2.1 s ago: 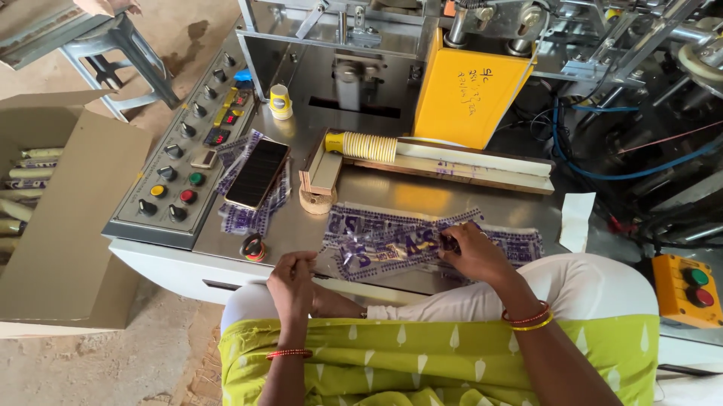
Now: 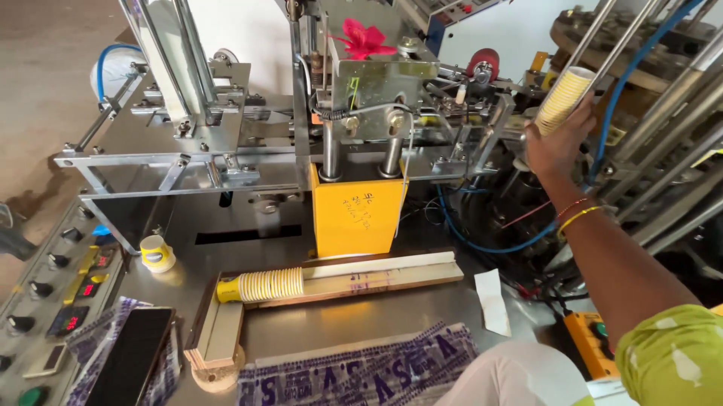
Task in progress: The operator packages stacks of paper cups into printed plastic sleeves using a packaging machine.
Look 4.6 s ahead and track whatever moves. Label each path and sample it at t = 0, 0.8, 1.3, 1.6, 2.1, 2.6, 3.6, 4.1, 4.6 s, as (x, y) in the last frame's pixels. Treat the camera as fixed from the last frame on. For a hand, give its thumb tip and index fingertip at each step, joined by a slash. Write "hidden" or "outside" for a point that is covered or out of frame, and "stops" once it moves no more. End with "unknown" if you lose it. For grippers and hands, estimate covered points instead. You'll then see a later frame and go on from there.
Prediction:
yellow paper cup stack: (564, 99) (447, 204) (373, 271) (326, 290) stops

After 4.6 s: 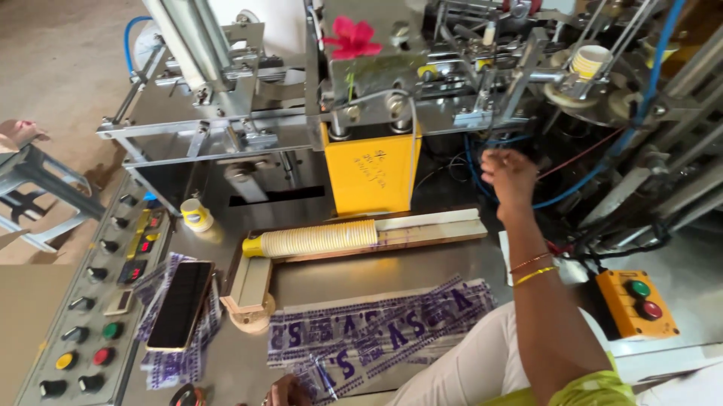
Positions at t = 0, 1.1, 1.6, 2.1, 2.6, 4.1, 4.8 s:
yellow paper cup stack: (282, 242) (282, 242) (285, 249) (294, 274) (354, 382) outside outside
yellow paper cup stack: (349, 236) (349, 237) (333, 265) (342, 345) outside outside hidden
purple printed plastic sleeve: (382, 342) (374, 350) (380, 341) (329, 369) (398, 380) outside outside
left hand: (293, 383)/(292, 376) (296, 386)/(296, 380) (303, 382)/(296, 368) (306, 376)/(296, 360) (294, 356)/(293, 343) unknown
right hand: (488, 153)/(486, 153) (376, 223)/(378, 221) (339, 234)/(330, 241) (280, 278)/(266, 280) outside/(357, 346) outside outside

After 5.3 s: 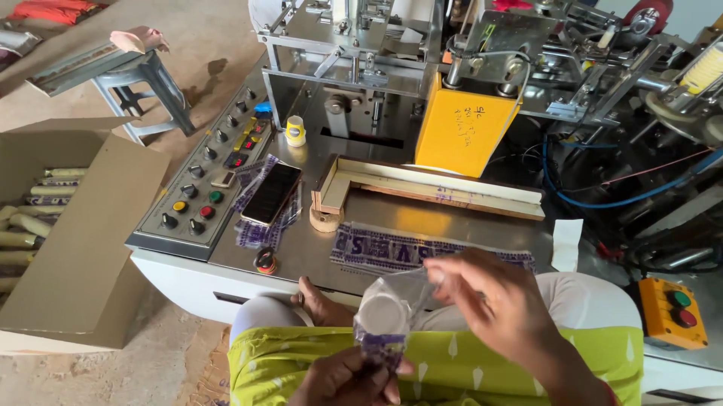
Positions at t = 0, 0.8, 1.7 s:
yellow paper cup stack: (382, 316) (416, 314) (384, 301)
purple printed plastic sleeve: (390, 310) (414, 307) (398, 301)
left hand: (380, 375)/(397, 366) (407, 331)/(409, 309) (394, 331)/(399, 304)
right hand: (448, 284)/(432, 266) (423, 296)/(413, 294) (423, 330)/(433, 327)

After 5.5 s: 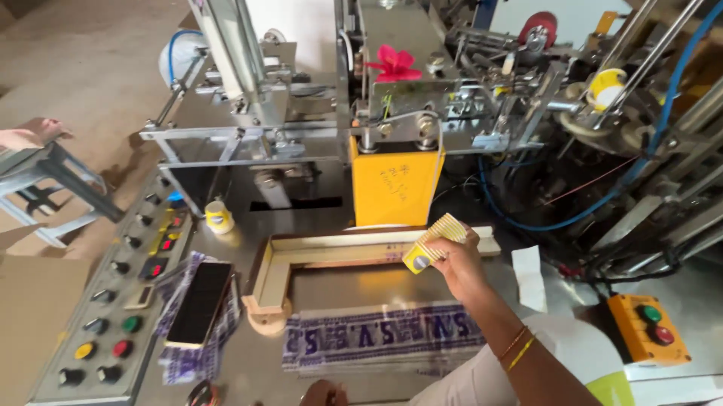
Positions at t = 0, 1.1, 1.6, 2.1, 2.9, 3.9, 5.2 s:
short yellow paper cup stack: (434, 242) (302, 240) stops
purple printed plastic sleeve: (384, 335) (384, 335) (384, 335) (384, 335) (399, 323) (394, 345) (402, 340)
right hand: (434, 239)/(456, 220) (575, 122)/(585, 105) (606, 70)/(601, 67) (490, 210)/(479, 207) (411, 346)/(416, 332) (403, 339)/(394, 328) (484, 297)/(471, 295)

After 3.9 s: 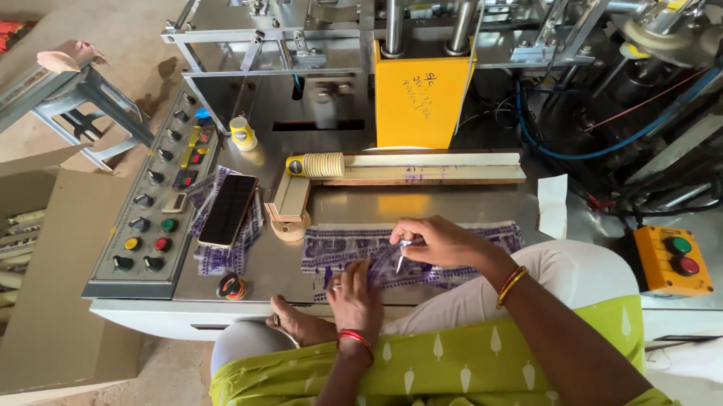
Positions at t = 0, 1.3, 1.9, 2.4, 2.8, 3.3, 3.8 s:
purple printed plastic sleeve: (398, 262) (409, 263) (419, 246) (446, 255) (449, 263) (422, 311) (426, 305)
left hand: (385, 284)/(364, 258) (354, 268)/(339, 253) (328, 269)/(328, 275) (390, 278)/(371, 288) (364, 273)/(366, 268) (360, 321)/(354, 322) (344, 319)/(350, 315)
right hand: (405, 254)/(397, 243) (496, 227)/(483, 225) (511, 189)/(506, 183) (387, 269)/(398, 265) (380, 276)/(392, 278) (414, 233)/(417, 225) (384, 267)/(383, 228)

